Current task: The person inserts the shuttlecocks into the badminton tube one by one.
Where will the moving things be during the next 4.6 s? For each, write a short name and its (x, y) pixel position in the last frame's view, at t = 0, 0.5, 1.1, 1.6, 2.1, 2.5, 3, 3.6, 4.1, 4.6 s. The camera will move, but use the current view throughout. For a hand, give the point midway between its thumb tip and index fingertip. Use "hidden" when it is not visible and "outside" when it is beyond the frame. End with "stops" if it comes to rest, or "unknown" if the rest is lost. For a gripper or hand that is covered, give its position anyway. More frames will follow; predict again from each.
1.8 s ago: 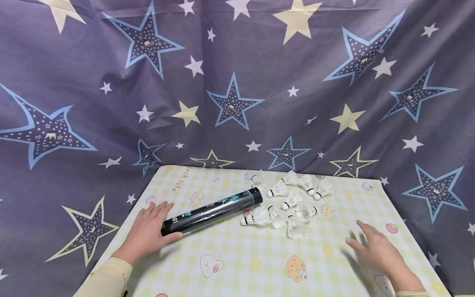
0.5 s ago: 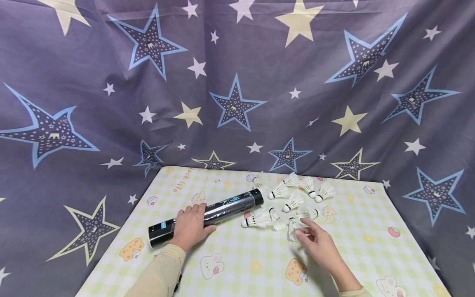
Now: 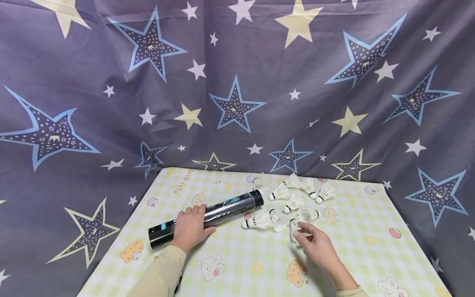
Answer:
black badminton tube: (206, 219) (206, 218) (205, 215) (205, 218) (211, 220) (217, 219) (217, 221) (220, 222) stops
white feather shuttlecock: (295, 230) (297, 228) (304, 225) (306, 227) (293, 209) (284, 206) (285, 210) (286, 214) stops
left hand: (205, 215) (205, 216) (202, 214) (199, 217) (205, 220) (210, 221) (210, 221) (213, 223) stops
right hand: (289, 226) (292, 224) (301, 221) (308, 219) (300, 204) (287, 208) (283, 212) (283, 215) stops

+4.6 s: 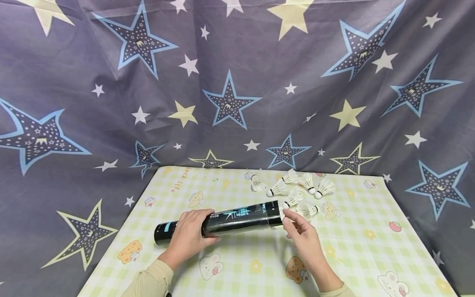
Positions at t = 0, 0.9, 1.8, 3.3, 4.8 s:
white feather shuttlecock: (307, 211) (307, 211) (305, 212) (304, 215) (286, 217)
right hand: (277, 213) (264, 230) (296, 219) (306, 217) (287, 222)

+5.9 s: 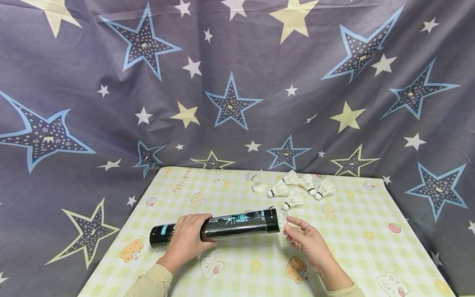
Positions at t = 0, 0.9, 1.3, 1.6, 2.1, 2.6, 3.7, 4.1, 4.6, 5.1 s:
black badminton tube: (215, 227) (216, 227) (216, 228) (216, 228) (216, 228) (216, 228) (215, 222) (209, 214) stops
left hand: (209, 228) (209, 228) (209, 228) (210, 229) (210, 229) (210, 229) (208, 223) (203, 214) stops
right hand: (279, 221) (275, 225) (275, 224) (275, 224) (272, 228) (268, 233) (272, 223) (269, 226) (258, 221) (258, 211)

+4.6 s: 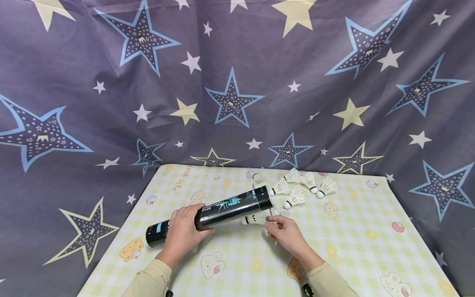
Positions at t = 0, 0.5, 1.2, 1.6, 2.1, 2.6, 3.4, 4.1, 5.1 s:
white feather shuttlecock: (257, 218) (255, 216) (270, 214) (270, 212) (278, 207) (276, 209) (280, 209) (279, 205) (287, 210)
right hand: (259, 220) (259, 210) (268, 207) (273, 206) (278, 204) (274, 206) (278, 206) (275, 211) (290, 206)

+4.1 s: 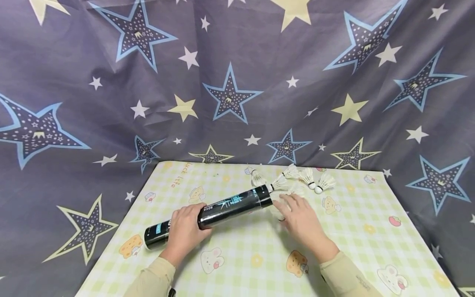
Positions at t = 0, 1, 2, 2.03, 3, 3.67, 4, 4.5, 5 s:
black badminton tube: (209, 216) (209, 218) (217, 220) (217, 220) (217, 219) (218, 221) (218, 221) (219, 226) (220, 228)
white feather shuttlecock: (278, 200) (285, 206) (283, 206) (283, 206) hidden hidden hidden hidden hidden
left hand: (203, 216) (203, 218) (210, 220) (211, 220) (210, 219) (211, 220) (212, 221) (214, 225) (215, 227)
right hand: (273, 207) (289, 202) (276, 209) (275, 210) (269, 217) (267, 222) (268, 224) (277, 227) (284, 211)

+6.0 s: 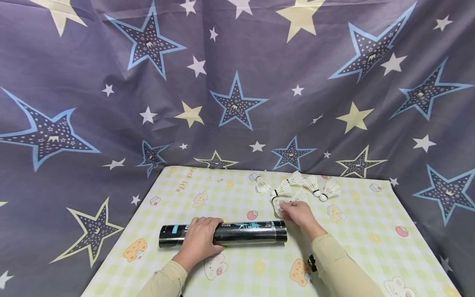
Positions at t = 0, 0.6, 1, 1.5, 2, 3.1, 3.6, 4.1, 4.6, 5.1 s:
black badminton tube: (223, 234) (223, 234) (223, 234) (223, 234) (223, 234) (222, 235) (223, 225) (222, 224) (228, 227) (231, 228)
white feather shuttlecock: (279, 205) (285, 210) (314, 219) (314, 221) (314, 226) (316, 220) (320, 216) (315, 215) (302, 217) (299, 220)
right hand: (274, 205) (284, 208) (315, 217) (312, 224) (316, 224) (316, 221) (320, 219) (316, 217) (300, 222) (291, 226)

